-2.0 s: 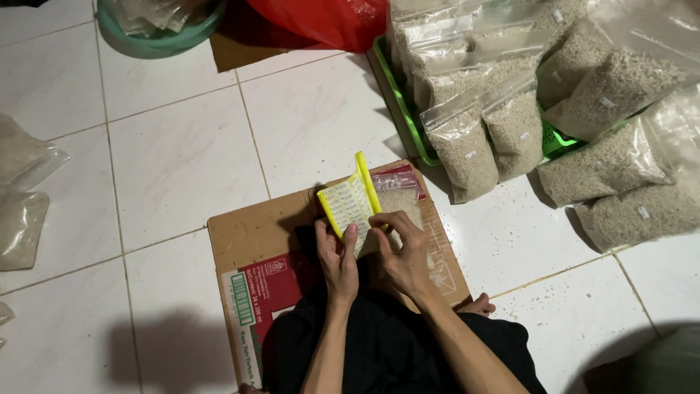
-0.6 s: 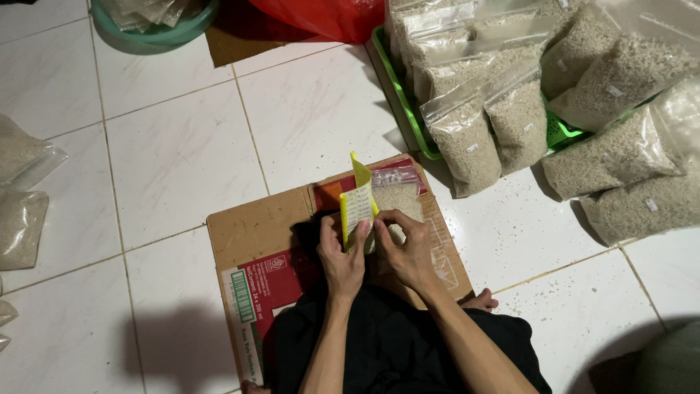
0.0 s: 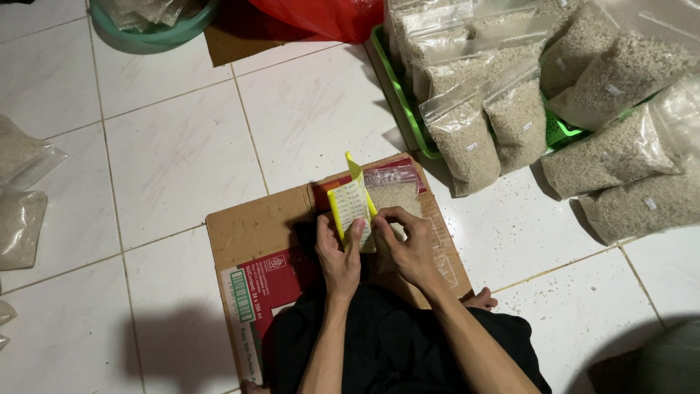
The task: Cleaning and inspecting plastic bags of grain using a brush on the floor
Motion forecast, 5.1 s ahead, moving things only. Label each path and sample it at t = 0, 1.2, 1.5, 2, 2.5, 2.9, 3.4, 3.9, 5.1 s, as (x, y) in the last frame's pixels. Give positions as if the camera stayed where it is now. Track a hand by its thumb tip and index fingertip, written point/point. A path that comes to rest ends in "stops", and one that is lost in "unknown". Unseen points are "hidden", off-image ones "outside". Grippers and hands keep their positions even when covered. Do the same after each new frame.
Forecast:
left hand: (364, 224)/(344, 220) (373, 222)/(344, 216) (374, 223)/(346, 216) (374, 224)/(350, 217) (367, 223)/(343, 211) (370, 222)/(348, 209) stops

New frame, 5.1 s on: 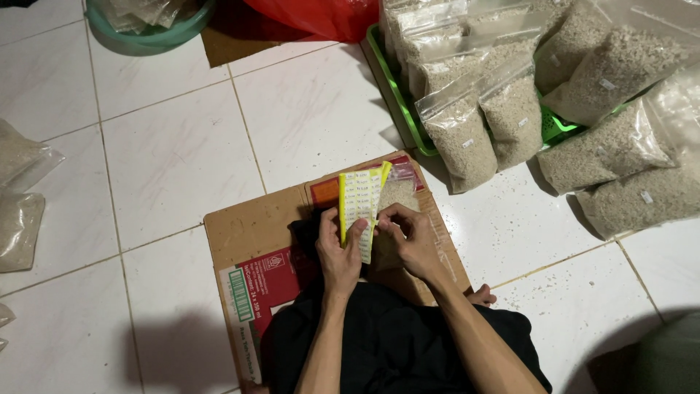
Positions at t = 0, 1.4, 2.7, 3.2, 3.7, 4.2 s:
yellow sheet of label stickers: (361, 206) (360, 208) (356, 212) (311, 214) stops
small white sticker: hidden hidden (379, 221) (406, 213) (399, 214) (394, 215)
left hand: (367, 219)/(347, 209) (362, 222)/(355, 214) (357, 218)/(349, 213) (327, 222)/(291, 217) (341, 217)/(337, 209) (361, 219)/(362, 215)
right hand: (379, 222)/(376, 226) (377, 228)/(376, 225) (382, 224)/(382, 222) (409, 216)/(406, 215) (401, 217)/(402, 215) (395, 220)/(396, 218)

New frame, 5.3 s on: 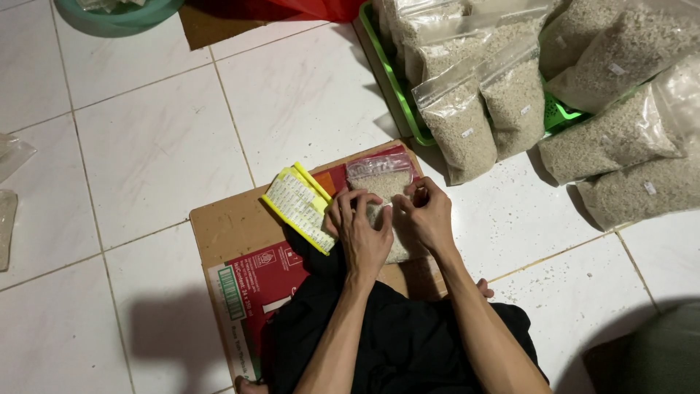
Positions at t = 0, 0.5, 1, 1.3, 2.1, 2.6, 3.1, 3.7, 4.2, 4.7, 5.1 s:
small zip bag of grain: (385, 205) (385, 205) (385, 206) (387, 200) (600, 198) (667, 196) (670, 196) hidden hidden hidden hidden
left hand: (389, 207)/(379, 207) (381, 206)/(375, 204) (377, 200)/(361, 192) (380, 198)/(360, 186) (382, 208)/(368, 192) (397, 209)/(382, 192) (395, 207)/(389, 192) (198, 244)/(199, 238) outside outside outside
right hand: (396, 199)/(405, 195) (392, 198)/(402, 194) (396, 197)/(411, 189) (385, 203)/(412, 187) (604, 206)/(646, 191) (652, 198)/(692, 207) (548, 196)/(588, 189) (274, 290)/(242, 263) (271, 284)/(252, 259) (267, 287)/(249, 261) (236, 301)/(219, 272)

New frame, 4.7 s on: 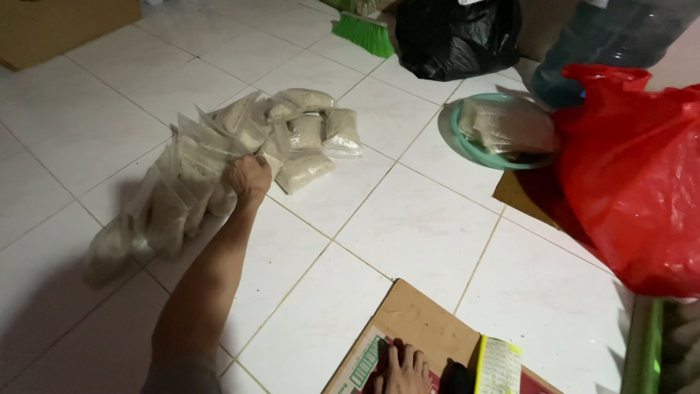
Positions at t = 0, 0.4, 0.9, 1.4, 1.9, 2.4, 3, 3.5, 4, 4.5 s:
yellow sheet of label stickers: (499, 371) (499, 371) (499, 371) outside outside stops
small zip bag of grain: (243, 166) (284, 207) outside outside outside outside stops
black cloth: (457, 379) (457, 379) (457, 379) (457, 379) outside outside outside outside outside outside
left hand: (260, 158)/(257, 170) (279, 189)/(277, 201) outside outside outside/(509, 388) outside outside outside outside outside
right hand: (383, 378)/(393, 346) (382, 374)/(396, 342) outside outside outside outside outside outside outside outside

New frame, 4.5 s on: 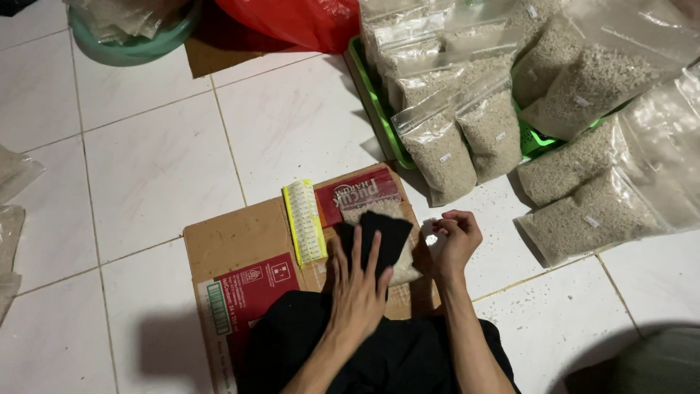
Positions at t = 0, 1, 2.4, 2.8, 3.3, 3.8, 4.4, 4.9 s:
small zip bag of grain: (382, 239) (382, 239) (373, 242) (414, 228) (350, 249) (352, 251) (352, 248) (355, 242)
black cloth: (374, 243) (377, 226) (363, 209) (387, 237) (338, 245) (332, 234) (271, 247) (232, 277)
left hand: (392, 272)/(377, 234) (398, 246)/(397, 217) (379, 213)/(366, 198) (394, 250)/(382, 240) (343, 219)/(337, 214) (332, 214)/(328, 215) (261, 221)/(246, 220) (307, 241)/(284, 226)
right hand: (445, 225)/(445, 216) (444, 222)/(446, 215) (372, 249)/(376, 202) (409, 226)/(437, 183) (377, 245)/(380, 204) (365, 244)/(384, 206) (398, 230)/(402, 217) (393, 230)/(396, 219)

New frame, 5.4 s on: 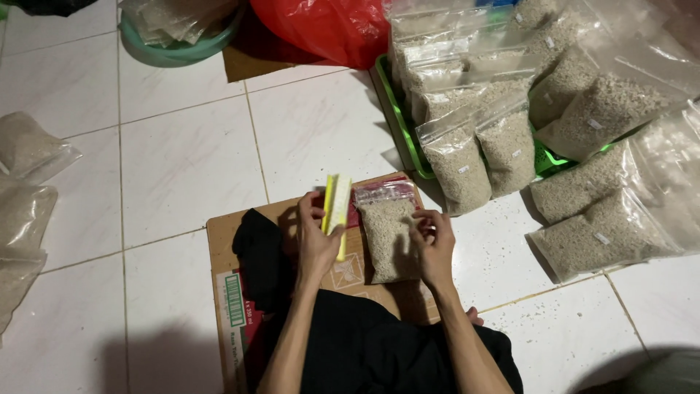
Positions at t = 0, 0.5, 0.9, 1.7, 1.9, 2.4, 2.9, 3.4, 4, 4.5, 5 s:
yellow sheet of label stickers: (336, 213) (378, 231) (366, 221) (371, 226) (370, 225) (378, 233) (392, 224) (396, 209) (398, 212) stops
left hand: (342, 230)/(319, 196) (392, 229)/(355, 203) (387, 229)/(343, 209) (389, 231)/(356, 208) (388, 231)/(355, 207) (391, 233)/(357, 207) (383, 222)/(356, 199) (385, 225)/(389, 221) (381, 226)/(384, 225) (384, 225)/(386, 226) (391, 230)/(392, 229)
right hand: (409, 231)/(411, 218) (397, 233)/(397, 232) (387, 234)/(388, 230) (393, 231)/(388, 237) (393, 232)/(387, 237) (399, 232)/(392, 226) (399, 231)/(401, 228) (394, 231)/(394, 228) (393, 233)/(392, 235) (395, 232)/(394, 233) (397, 229)/(399, 227)

